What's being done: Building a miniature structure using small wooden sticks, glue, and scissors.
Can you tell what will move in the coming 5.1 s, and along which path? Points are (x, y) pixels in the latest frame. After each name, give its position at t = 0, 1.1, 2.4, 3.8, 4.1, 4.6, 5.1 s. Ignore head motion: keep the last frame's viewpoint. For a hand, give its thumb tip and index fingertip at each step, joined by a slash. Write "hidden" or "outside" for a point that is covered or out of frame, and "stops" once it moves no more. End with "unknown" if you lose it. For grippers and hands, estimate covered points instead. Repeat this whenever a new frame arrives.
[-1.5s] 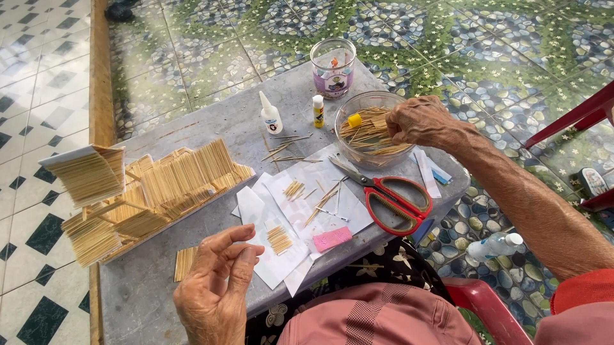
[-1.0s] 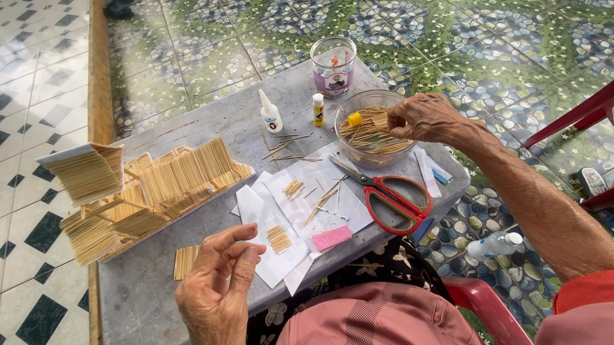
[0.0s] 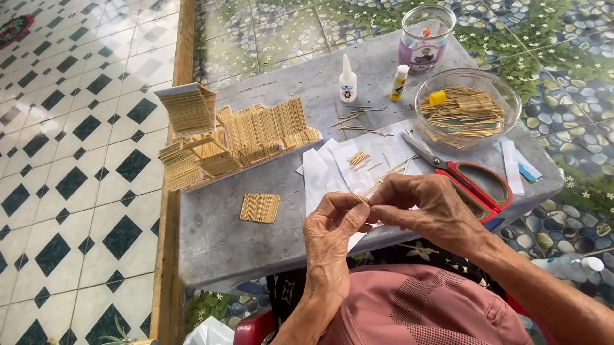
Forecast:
small bunch of wooden sticks: (362, 199) (354, 209) (380, 217) (367, 214) stops
left hand: (367, 205)/(363, 205) (342, 200)/(342, 199) (364, 203)/(381, 209) (355, 212)/(360, 215) stops
right hand: (365, 215)/(371, 218) (386, 225)/(382, 205) (389, 193)/(394, 193) (374, 216)/(372, 207) stops

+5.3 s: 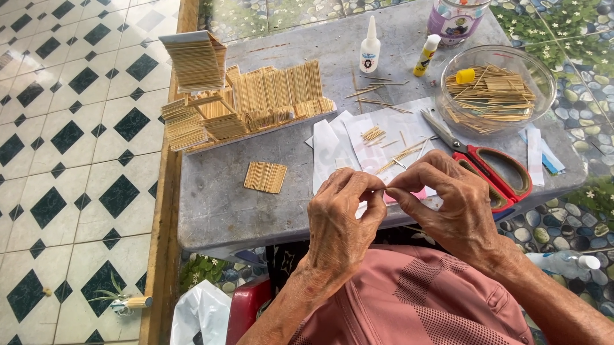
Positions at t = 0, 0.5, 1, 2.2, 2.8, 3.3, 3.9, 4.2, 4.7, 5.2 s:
small bunch of wooden sticks: (386, 191) (385, 190) (382, 181) (349, 161) (360, 179) (351, 161) (351, 169) (341, 161) (329, 152) (331, 154)
left hand: (371, 189)/(378, 190) (373, 187)/(378, 188) (371, 179)/(378, 179) (337, 159)/(342, 165) (354, 178)/(352, 173) (350, 169)/(343, 162) (342, 166)/(342, 162) (335, 158)/(336, 158) (329, 160)/(329, 156) (332, 163)/(332, 158)
right hand: (390, 191)/(393, 188) (388, 188)/(392, 186) (388, 179)/(396, 185) (363, 161)/(360, 163) (368, 178)/(372, 182) (359, 170)/(362, 164) (357, 173)/(356, 167) (340, 166)/(343, 162) (369, 246)/(343, 247) (372, 279)/(354, 290)

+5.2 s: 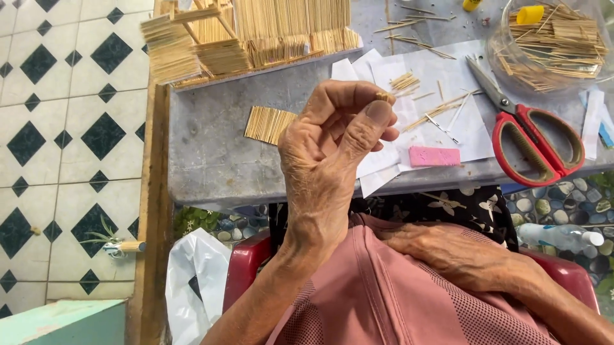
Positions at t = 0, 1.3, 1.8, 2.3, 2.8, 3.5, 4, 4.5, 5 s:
red-handled scissors: (522, 124) (522, 124) (522, 124) (522, 124) (522, 124) (522, 124) (551, 130) (530, 180) (529, 194)
small bunch of wooden sticks: (384, 96) (403, 108) (381, 123) (416, 149) (424, 137) (428, 128) (444, 137) (466, 160) (481, 170)
left hand: (385, 110)/(382, 102) (407, 121)/(401, 113) (373, 110)/(377, 107) (414, 135)/(413, 138) (425, 138)/(423, 142) (434, 142)/(427, 137) (445, 148)/(441, 146) (473, 169)/(465, 163) (469, 181)/(469, 180)
right hand: (397, 255)/(371, 263) (360, 206)/(365, 220) (381, 234)/(386, 252) (423, 190)/(443, 99) (422, 168)/(428, 112) (541, 149)/(548, 127) (564, 169)/(569, 138) (511, 223)/(541, 156) (487, 233)/(525, 175)

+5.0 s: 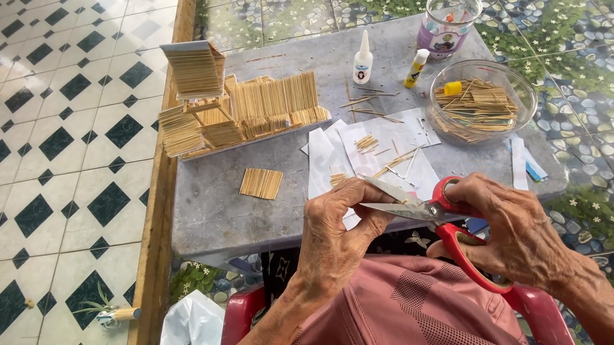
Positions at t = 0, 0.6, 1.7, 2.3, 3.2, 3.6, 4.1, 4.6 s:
red-handled scissors: (443, 216) (451, 213) (460, 160) stops
pink sanding block: (397, 200) (397, 200) (398, 197) (414, 147) (401, 176) (408, 154) stops
small bunch of wooden sticks: (401, 200) (401, 200) (377, 182) (377, 186) (377, 188) (386, 194) stops
left hand: (395, 209)/(394, 207) (402, 206)/(400, 204) (378, 187)/(373, 181) (380, 194)/(380, 189) (386, 194)/(382, 193) (389, 203)/(387, 196) stops
right hand: (432, 252)/(450, 204) (436, 237)/(452, 218) (401, 207)/(400, 191) (421, 160)/(415, 131) (413, 188)/(403, 160) (415, 170)/(408, 142) (416, 164)/(404, 141) (418, 168)/(407, 144)

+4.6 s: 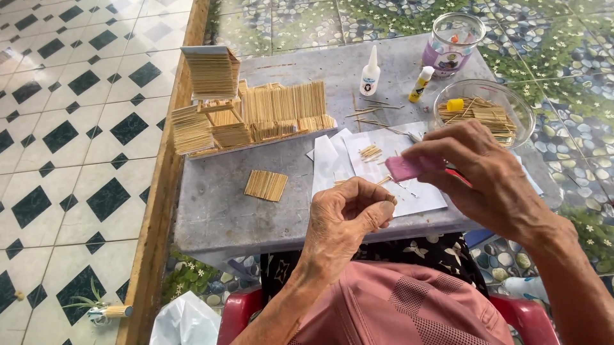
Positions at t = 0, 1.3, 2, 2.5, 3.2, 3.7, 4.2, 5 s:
pink sanding block: (413, 166) (404, 177) hidden hidden (394, 199) stops
small bunch of wooden sticks: (391, 199) (386, 193) (382, 193) (379, 187) (376, 152) (370, 155) stops
left hand: (394, 208)/(392, 203) (389, 197)/(388, 197) (390, 191)/(384, 191) (382, 184)/(378, 184) (377, 148)/(376, 149) (341, 155)/(340, 156) (332, 195)/(332, 189) (327, 196)/(329, 192)
right hand: (423, 175)/(412, 152) (410, 186)/(403, 168) (386, 207)/(386, 199) (371, 193)/(376, 197) (414, 243)/(403, 236) (413, 243)/(410, 242) (403, 194)/(406, 190) (367, 152)/(370, 148)

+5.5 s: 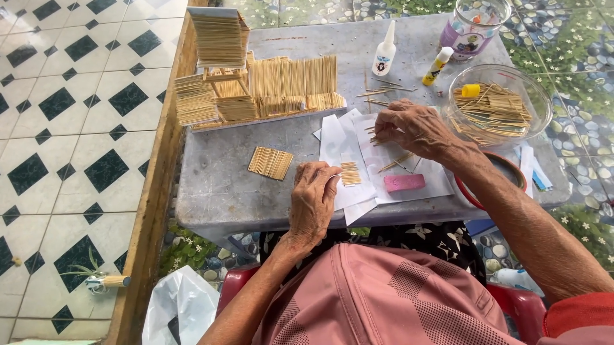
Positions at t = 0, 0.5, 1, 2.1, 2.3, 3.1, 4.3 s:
single short wooden stick: hidden (385, 122) (359, 156) (348, 160) stops
left hand: (336, 174)/(338, 173) (336, 174)/(338, 173) (337, 176)/(338, 170) (338, 176)/(343, 159) stops
right hand: (377, 135)/(382, 132) (385, 126)/(380, 116) (365, 155)/(365, 152) (351, 160)/(357, 159) (353, 159)/(357, 158) (365, 155)/(353, 158) (356, 159)/(352, 152)

